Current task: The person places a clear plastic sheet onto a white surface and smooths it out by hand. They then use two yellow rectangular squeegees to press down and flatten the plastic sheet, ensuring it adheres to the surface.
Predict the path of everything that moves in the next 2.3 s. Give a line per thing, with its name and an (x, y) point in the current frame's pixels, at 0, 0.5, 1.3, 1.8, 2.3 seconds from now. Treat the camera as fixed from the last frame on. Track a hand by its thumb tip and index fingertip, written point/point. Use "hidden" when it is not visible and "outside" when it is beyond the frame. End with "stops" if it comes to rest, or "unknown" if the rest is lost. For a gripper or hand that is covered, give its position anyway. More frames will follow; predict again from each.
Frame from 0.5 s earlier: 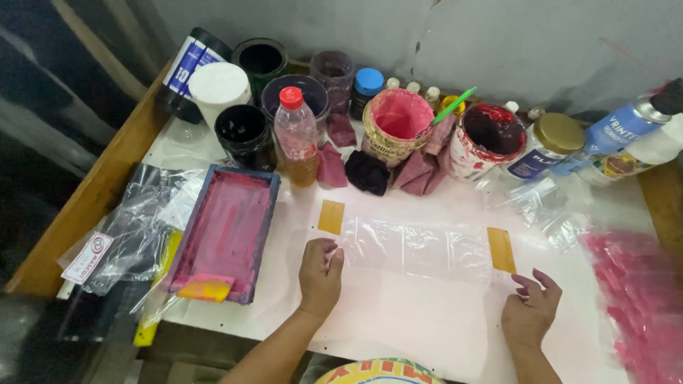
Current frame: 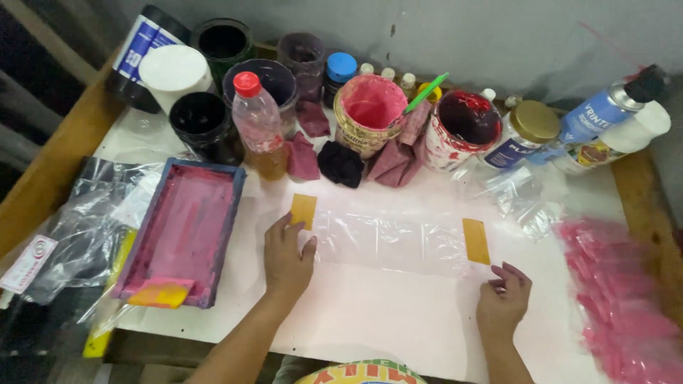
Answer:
right hand: (490, 285)/(491, 269) (493, 293)/(489, 271) (492, 292)/(485, 271) (451, 269)/(462, 254) (498, 277)/(499, 261)

